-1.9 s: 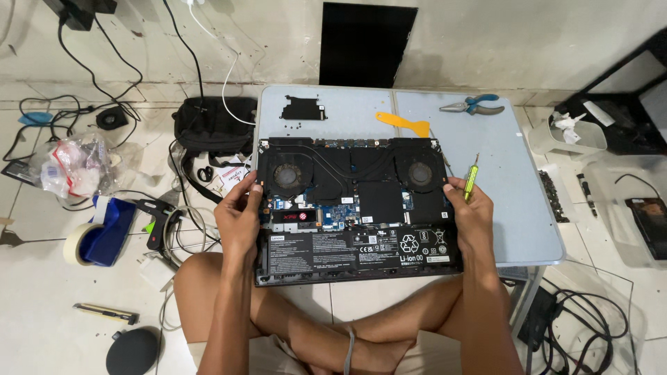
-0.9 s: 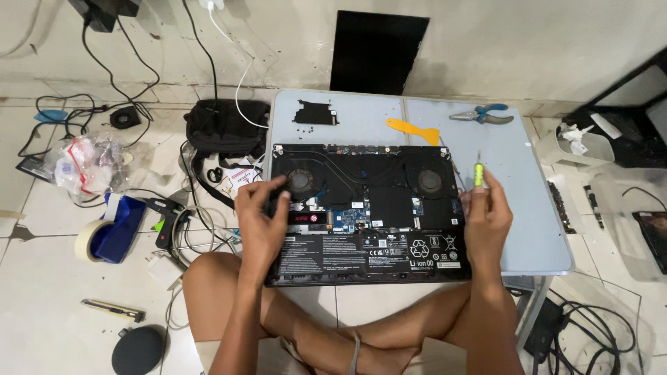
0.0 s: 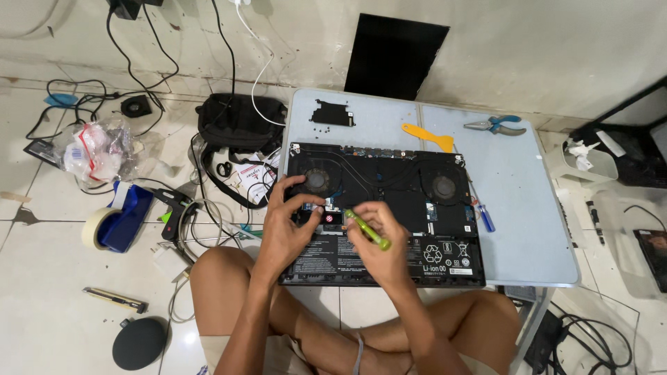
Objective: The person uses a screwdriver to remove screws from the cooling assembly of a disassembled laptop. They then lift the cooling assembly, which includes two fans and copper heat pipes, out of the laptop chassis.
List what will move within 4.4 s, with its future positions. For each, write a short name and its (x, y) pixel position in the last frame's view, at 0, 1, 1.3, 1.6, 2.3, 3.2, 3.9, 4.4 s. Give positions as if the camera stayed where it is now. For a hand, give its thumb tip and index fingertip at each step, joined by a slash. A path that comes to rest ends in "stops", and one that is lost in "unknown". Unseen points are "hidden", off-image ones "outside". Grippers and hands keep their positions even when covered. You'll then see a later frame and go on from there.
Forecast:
green precision screwdriver: (368, 230) (353, 227) (351, 230) (352, 228) (368, 216) (359, 187) stops
right hand: (350, 223)/(356, 211) (337, 219)/(332, 210) (336, 222)/(331, 212) (337, 222)/(332, 212) (349, 216)/(344, 205) (339, 197)/(335, 197) stops

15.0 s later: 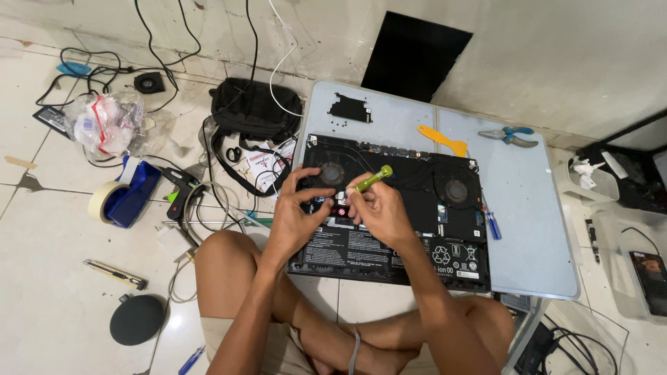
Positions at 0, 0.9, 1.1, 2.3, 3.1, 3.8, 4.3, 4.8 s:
green precision screwdriver: (371, 180) (366, 183) (369, 182) (370, 179) (366, 182) (367, 178) (367, 179) (386, 180)

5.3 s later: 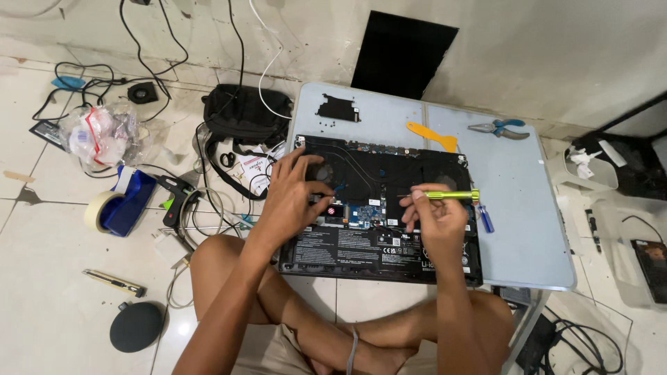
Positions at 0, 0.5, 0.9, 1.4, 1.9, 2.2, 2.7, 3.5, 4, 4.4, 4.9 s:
green precision screwdriver: (446, 195) (490, 209) (494, 209) (472, 197) (469, 197) (467, 197) (475, 197) (473, 199) (476, 198) (471, 199) (467, 199)
left hand: (329, 201)/(329, 198) (333, 201)/(333, 193) (406, 241)/(403, 217) (450, 277)/(434, 225) (448, 283)/(435, 225) (433, 298)/(440, 230) (414, 285)/(441, 229) (418, 288)/(445, 232) (417, 290)/(444, 233) (419, 287)/(444, 233) (425, 287)/(445, 232)
right hand: (416, 194)/(412, 191) (460, 200)/(456, 197) (466, 205)/(463, 202) (448, 199)/(446, 198) (446, 201)/(443, 198) (446, 201)/(441, 198) (450, 200)/(447, 199) (447, 202)/(445, 202) (448, 202)/(447, 200) (444, 202)/(443, 202) (443, 203)/(440, 202)

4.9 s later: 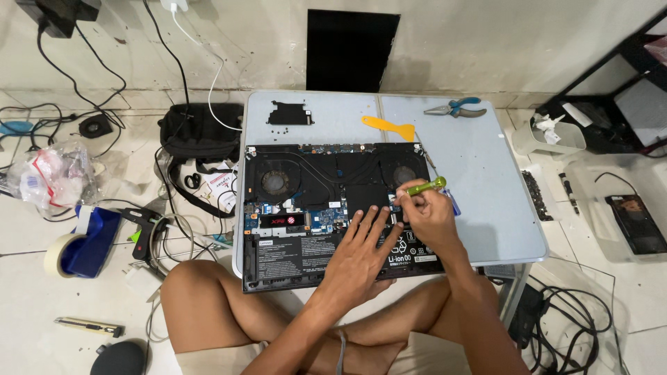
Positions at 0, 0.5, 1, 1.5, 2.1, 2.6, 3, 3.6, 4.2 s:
left hand: (393, 282)/(402, 224) (407, 288)/(402, 227) stops

